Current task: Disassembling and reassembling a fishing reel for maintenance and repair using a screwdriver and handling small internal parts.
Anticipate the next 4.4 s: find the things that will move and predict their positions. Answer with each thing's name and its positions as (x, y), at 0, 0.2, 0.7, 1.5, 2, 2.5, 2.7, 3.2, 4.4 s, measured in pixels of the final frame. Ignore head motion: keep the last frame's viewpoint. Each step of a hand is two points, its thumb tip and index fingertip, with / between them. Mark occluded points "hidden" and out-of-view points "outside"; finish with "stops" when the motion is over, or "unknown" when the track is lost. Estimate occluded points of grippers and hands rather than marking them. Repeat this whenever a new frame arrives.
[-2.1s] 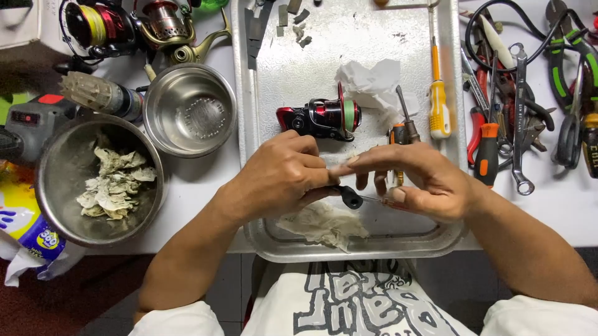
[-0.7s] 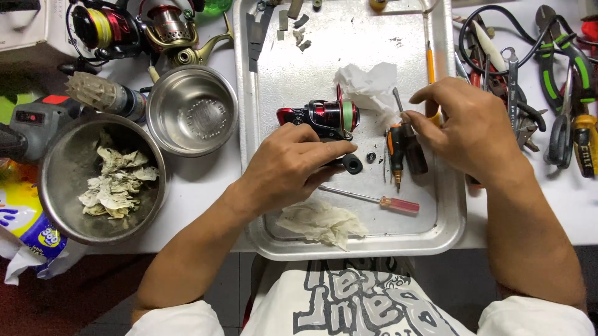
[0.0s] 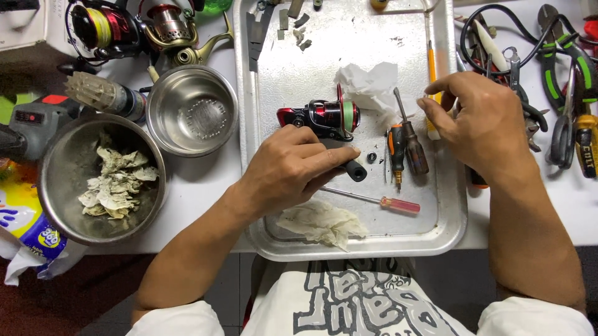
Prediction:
black reel handle knob: (356, 172) (357, 174) (346, 171) (332, 150) (330, 148) (336, 156) (338, 161) (348, 188) (330, 157)
yellow screwdriver: (434, 96) (434, 96) (434, 96) (434, 96) (434, 96) (434, 96) (434, 96) (434, 96) (437, 138)
small black knob cap: (372, 157) (372, 157) (372, 157) (372, 157) (370, 157) (381, 126) (375, 123) stops
left hand: (343, 168)/(355, 150) (344, 168)/(355, 155) (332, 184)/(355, 161) (331, 165)/(331, 144) (331, 162)/(334, 137) (336, 166)/(338, 147) (339, 171)/(341, 153) (342, 192)/(348, 178) (343, 159)/(338, 140)
right hand: (421, 101)/(433, 94) (429, 92)/(443, 92) (423, 105)/(457, 90) (411, 99)/(426, 79) (374, 170)/(374, 150) (380, 137)/(381, 118) (374, 127)/(375, 115) (398, 122)/(409, 100) (446, 152)/(441, 124)

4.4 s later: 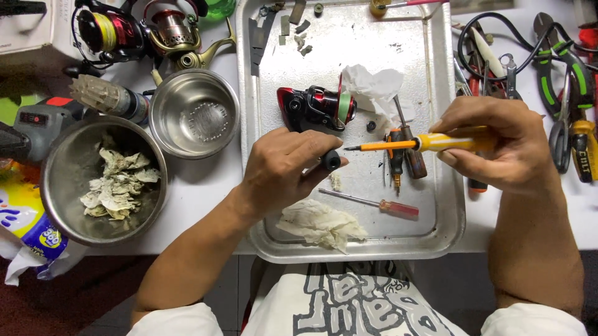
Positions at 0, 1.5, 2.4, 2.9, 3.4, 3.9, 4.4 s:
black reel handle knob: (331, 161) (317, 137) (313, 137) (309, 134) stops
reel handle arm with metal shaft: (311, 168) (305, 150) stops
yellow screwdriver: (435, 142) (366, 150) (366, 143) (366, 153) (361, 152) (374, 144) (373, 143)
left hand: (344, 162)/(338, 144) (315, 140)/(321, 121) (316, 139)/(316, 124) (311, 134)/(311, 122) (309, 136)/(309, 119) (308, 136)/(312, 114) (308, 136)/(311, 112)
right hand: (444, 157)/(439, 129) (355, 165)/(389, 148) (369, 150)/(397, 147) (363, 191)/(381, 148) (373, 163)/(371, 142) (371, 177)/(389, 112) (378, 154)/(382, 124)

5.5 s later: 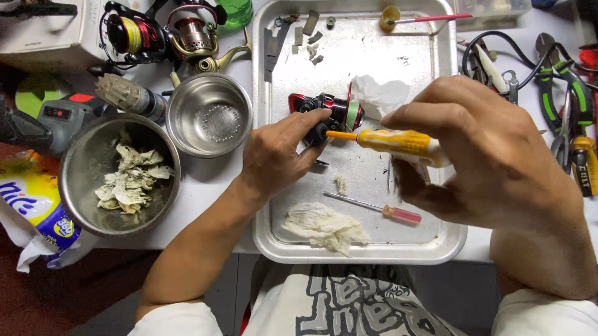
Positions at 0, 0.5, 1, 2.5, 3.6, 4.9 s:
left hand: (324, 136)/(325, 109) (326, 135)/(318, 114) (328, 136)/(321, 115) (319, 137)/(317, 120) (338, 145)/(330, 123) (345, 153)/(334, 123)
right hand: (395, 158)/(397, 115) (381, 166)/(396, 128) (393, 150)/(404, 119) (393, 151)/(401, 115) (387, 158)/(411, 102) (402, 147)/(411, 109)

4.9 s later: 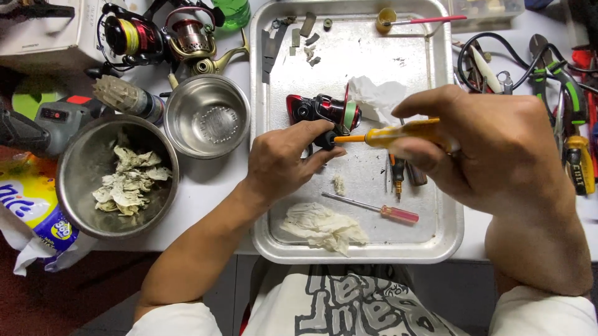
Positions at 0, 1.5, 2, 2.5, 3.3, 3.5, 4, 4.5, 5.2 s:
black reel handle knob: (327, 139) (332, 140) (334, 140) (336, 140) (339, 144) (340, 145) (337, 145) (336, 143) (342, 145)
yellow screwdriver: (387, 136) (396, 136) (397, 140) (397, 140) (404, 137) (411, 139) (411, 142) (412, 145) (531, 121)
left hand: (343, 153)/(333, 125) (328, 150)/(332, 124) (334, 146)/(335, 126) (336, 148)/(339, 126) (345, 156)/(342, 129) (346, 156)/(345, 131) (345, 156)/(341, 129) (346, 155)/(335, 129) (351, 157)/(343, 130)
right hand: (399, 147)/(408, 110) (401, 138)/(421, 100) (396, 157)/(403, 108) (407, 136)/(400, 107) (400, 160)/(418, 90) (419, 143)/(428, 97) (414, 169)/(430, 103) (425, 165)/(428, 119) outside/(573, 117)

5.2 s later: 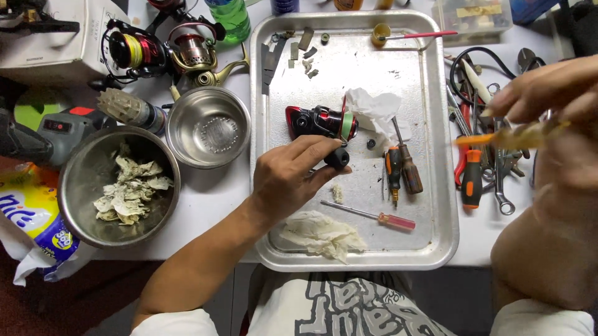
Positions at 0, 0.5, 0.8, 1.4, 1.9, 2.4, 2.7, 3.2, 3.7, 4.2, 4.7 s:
black reel handle knob: (338, 158) (338, 151) (353, 142) (373, 166) (380, 166) (384, 171) (382, 191) (383, 192) (385, 189) (382, 190) (378, 183)
reel handle arm with metal shaft: hidden hidden (325, 151) (341, 173) (341, 176) (346, 183) (347, 201) (348, 204) (346, 191) (349, 197) (333, 188)
yellow screwdriver: (514, 137) (370, 153) (386, 152) (413, 178) (420, 180) (424, 185) (424, 201) (425, 202) (427, 188) (425, 191) (418, 188)
left hand: (347, 169)/(339, 143) (334, 165)/(334, 128) (329, 168)/(328, 123) (348, 184)/(343, 128) (349, 185)/(344, 130) (347, 182)/(344, 164) (341, 186)/(350, 192) (344, 190)/(351, 196) (340, 190)/(336, 185) (345, 200)/(339, 189) (338, 192)/(324, 180)
right hand: (578, 156)/(552, 133) (338, 159)/(343, 138) (357, 153)/(360, 133) (381, 174)/(383, 160) (391, 173)/(390, 162) (392, 178)/(392, 165) (390, 197)/(390, 181) (389, 200)/(391, 182) (395, 196)/(385, 174) (389, 199)/(378, 177) (383, 192)/(374, 169)

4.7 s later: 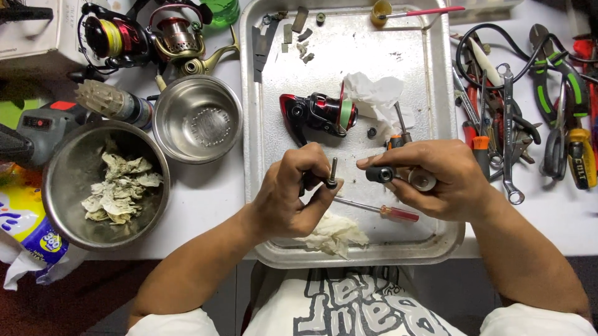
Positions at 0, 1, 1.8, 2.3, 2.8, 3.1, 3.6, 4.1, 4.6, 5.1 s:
black reel handle knob: (379, 174) (368, 197) (366, 193) (364, 196) (364, 199) (365, 200) (367, 191) (361, 196) (365, 205) (366, 209)
reel handle arm with metal shaft: (331, 181) (332, 205) (330, 198) (333, 198) (334, 199) (334, 199) (343, 189) (342, 193) (344, 204) (345, 210)
yellow screwdriver: (422, 178) (406, 198) (409, 197) (406, 200) (406, 202) (407, 202) (420, 199) (415, 204) (413, 206) (412, 211)
left hand: (336, 184)/(321, 173) (360, 201)/(365, 185) (358, 201)/(361, 181) (362, 204)/(360, 182) (362, 206)/(359, 186) (363, 205)/(359, 186) (357, 195)/(361, 180) (355, 194)/(366, 178) (367, 213)/(359, 194) (361, 211)/(362, 195)
right hand: (385, 184)/(375, 159) (375, 201)/(364, 179) (371, 197)/(367, 179) (368, 204)/(364, 180) (371, 206)/(364, 182) (371, 207)/(366, 183) (374, 204)/(379, 184) (371, 204)/(370, 188) (373, 209)/(373, 193) (375, 217)/(376, 199)

